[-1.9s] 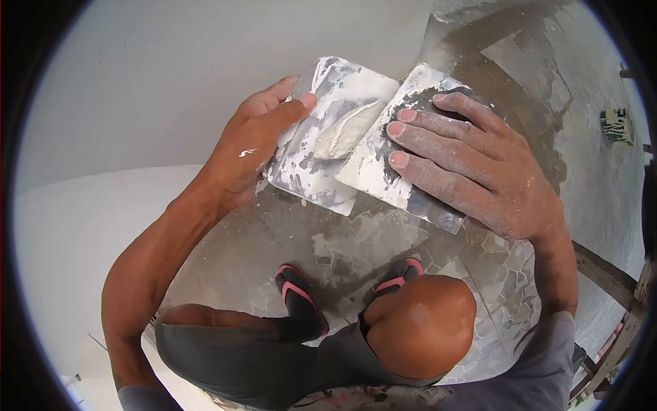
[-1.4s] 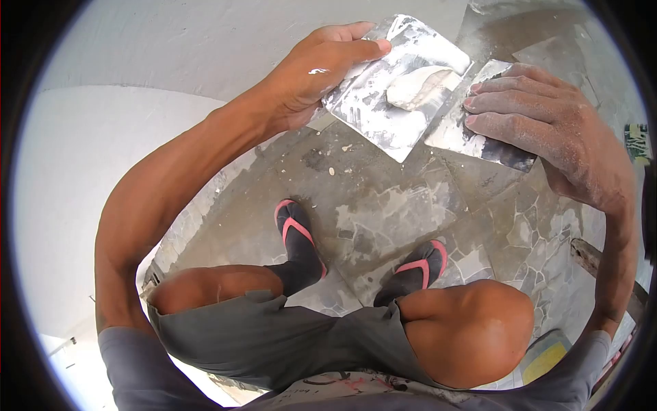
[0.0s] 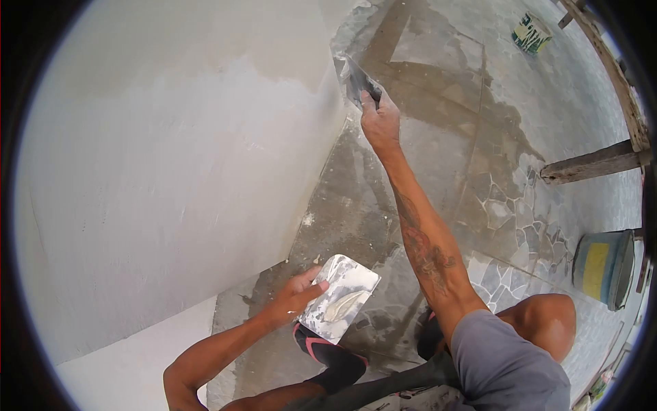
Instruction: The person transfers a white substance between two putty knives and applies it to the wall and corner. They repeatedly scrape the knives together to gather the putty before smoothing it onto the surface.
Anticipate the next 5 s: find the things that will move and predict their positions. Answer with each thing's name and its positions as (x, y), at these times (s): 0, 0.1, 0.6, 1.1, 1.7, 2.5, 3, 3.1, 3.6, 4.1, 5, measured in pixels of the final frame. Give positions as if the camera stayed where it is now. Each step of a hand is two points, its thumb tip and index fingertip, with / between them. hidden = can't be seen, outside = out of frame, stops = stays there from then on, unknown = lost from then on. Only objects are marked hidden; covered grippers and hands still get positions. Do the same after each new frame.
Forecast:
dark rectangular steel putty knife: (358, 82) (354, 81) (353, 73) (352, 74) (347, 72) (327, 109) (371, 99) (367, 98) (354, 81) (364, 93) (362, 51)
left hand: (327, 285)/(334, 273) (330, 285)/(337, 275) (331, 279)/(340, 268) (332, 279)/(340, 268) (329, 278)/(339, 269) (333, 280)/(342, 273) (335, 282)/(341, 271) (336, 281)/(342, 271) (337, 282)/(345, 273) stops
right hand: (365, 93)/(365, 81) (362, 92)/(361, 78) (361, 82)/(360, 68) (358, 88)/(354, 68) (351, 88)/(350, 59) (333, 136)/(335, 97) (371, 97)/(372, 97) (367, 92)/(366, 95) (352, 94)/(349, 82) (367, 84)/(363, 88) (360, 72)/(361, 49)

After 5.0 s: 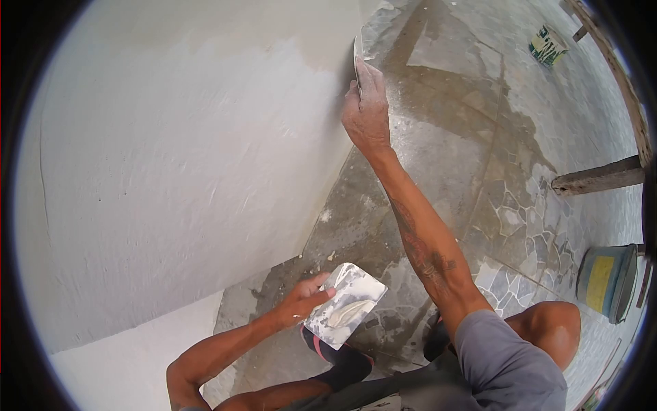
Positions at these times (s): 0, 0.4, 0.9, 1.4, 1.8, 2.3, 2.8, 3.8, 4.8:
dark rectangular steel putty knife: (360, 62) (364, 57) (370, 100) (351, 101) (361, 55) (331, 110) (370, 113) (378, 68) (368, 36)
right hand: (358, 84)/(360, 60) (359, 79)/(364, 54) (371, 94)/(370, 92) (355, 114)/(351, 91) (365, 72)/(363, 46) (341, 143)/(336, 99) (369, 112)/(366, 114) (376, 79)/(376, 70) (367, 60)/(368, 26)

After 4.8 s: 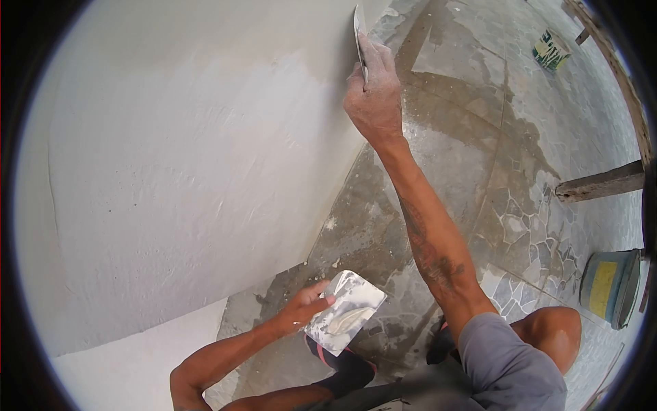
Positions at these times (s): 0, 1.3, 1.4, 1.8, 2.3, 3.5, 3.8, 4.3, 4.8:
metal putty knife with rounded corner and putty blob: (344, 311) (345, 311) (344, 310) (343, 311) (360, 318) (365, 303) (343, 307) (355, 317) (359, 314)
dark rectangular steel putty knife: (361, 46) (387, 64) (384, 58) (310, 156) (476, 366) (425, 311) (446, 282) (404, 338) (429, 242)
left hand: (335, 299)/(345, 289) (334, 299)/(342, 286) (334, 299)/(341, 286) (332, 300)/(337, 285) (331, 314)/(335, 285) (338, 299)/(348, 274) (316, 306)/(323, 276) (338, 310)/(343, 286) (342, 309)/(344, 287)
right hand: (361, 70)/(361, 36) (384, 76)/(383, 61) (380, 69)/(380, 56) (322, 179)/(313, 138) (505, 407)/(497, 329) (442, 324)/(414, 322) (474, 281)/(439, 293) (422, 351)/(394, 353) (439, 249)/(436, 242)

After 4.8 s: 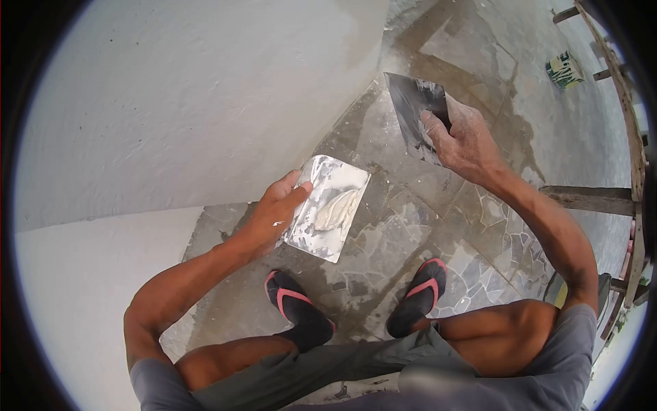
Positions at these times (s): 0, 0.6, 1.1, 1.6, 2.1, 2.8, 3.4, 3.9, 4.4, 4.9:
metal putty knife with rounded corner and putty blob: (326, 208) (318, 226) (321, 222) (320, 218) (322, 220) (319, 216) (321, 210) (318, 206) (316, 208) (324, 222)
dark rectangular steel putty knife: (421, 117) (369, 88) (376, 85) (376, 84) (376, 85) (352, 99) (322, 132) (293, 153) (282, 164) (290, 164)
left hand: (313, 186)/(315, 180) (302, 202)/(299, 199) (306, 200)/(310, 198) (306, 194)/(314, 197) (306, 197)/(307, 198) (310, 194)/(315, 196) (312, 187)/(325, 197) (310, 185)/(325, 197) (308, 184)/(327, 194) (310, 201)/(323, 205)
right hand: (430, 122)/(426, 121) (358, 90)/(366, 92) (378, 73)/(372, 83) (366, 75)/(372, 80) (373, 83)/(379, 87) (353, 92)/(355, 101) (323, 123)/(329, 126) (293, 148)/(302, 152) (281, 158)/(288, 162) (286, 168)/(290, 169)

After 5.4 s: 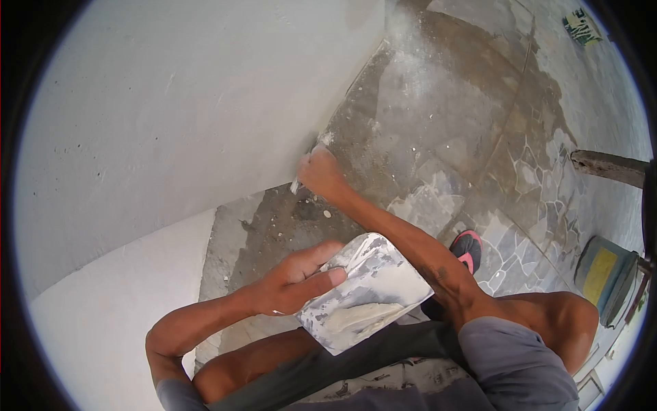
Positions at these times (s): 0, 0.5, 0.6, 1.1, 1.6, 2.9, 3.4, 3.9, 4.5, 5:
metal putty knife with rounded corner and putty blob: (364, 293) (360, 292) (364, 287) (359, 280) (334, 277) (318, 267) (305, 261) (318, 256) (314, 258) (315, 276)
dark rectangular steel putty knife: (309, 163) (389, 82) (436, 50) (526, 9) hidden hidden hidden hidden hidden (636, 281)
left hand: (343, 275)/(358, 265) (346, 268)/(363, 257) (347, 265)/(365, 253) (336, 260)/(351, 239) (317, 261)/(333, 235) (302, 251)/(306, 225) (290, 249)/(291, 219) (310, 242)/(306, 215) (301, 244)/(303, 217) (299, 267)/(307, 232)
right hand: (299, 170)/(302, 169) (397, 56)/(390, 61) (438, 18)/(423, 29) outside/(486, 5) unknown

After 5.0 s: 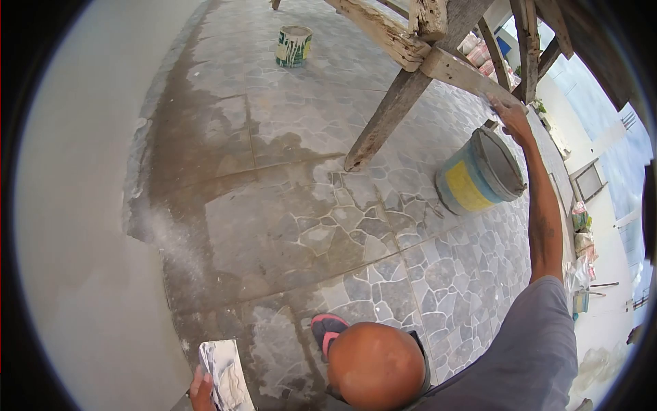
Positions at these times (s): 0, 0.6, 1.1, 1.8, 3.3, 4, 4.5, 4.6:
metal putty knife with rounded corner and putty blob: (226, 379) (214, 385) (216, 394) (224, 383) (224, 379) (221, 385) (189, 349) (184, 353)
dark rectangular steel putty knife: (495, 104) (336, 193) (394, 120) (473, 102) (456, 86) (452, 120) (234, 279) (209, 317)
left hand: (206, 375)/(208, 361) (190, 382)/(194, 367) (194, 389)/(198, 373) (203, 381)/(202, 365) (204, 384)/(205, 365) (197, 378)/(200, 362) (160, 349)/(169, 334) (157, 350)/(165, 335)
right hand: (489, 97)/(494, 112) (336, 184)/(336, 179) (395, 124)/(396, 116) (475, 104)/(471, 95) (473, 110)/(467, 81) (460, 135)/(456, 125) (248, 283)/(232, 275) (230, 313)/(195, 318)

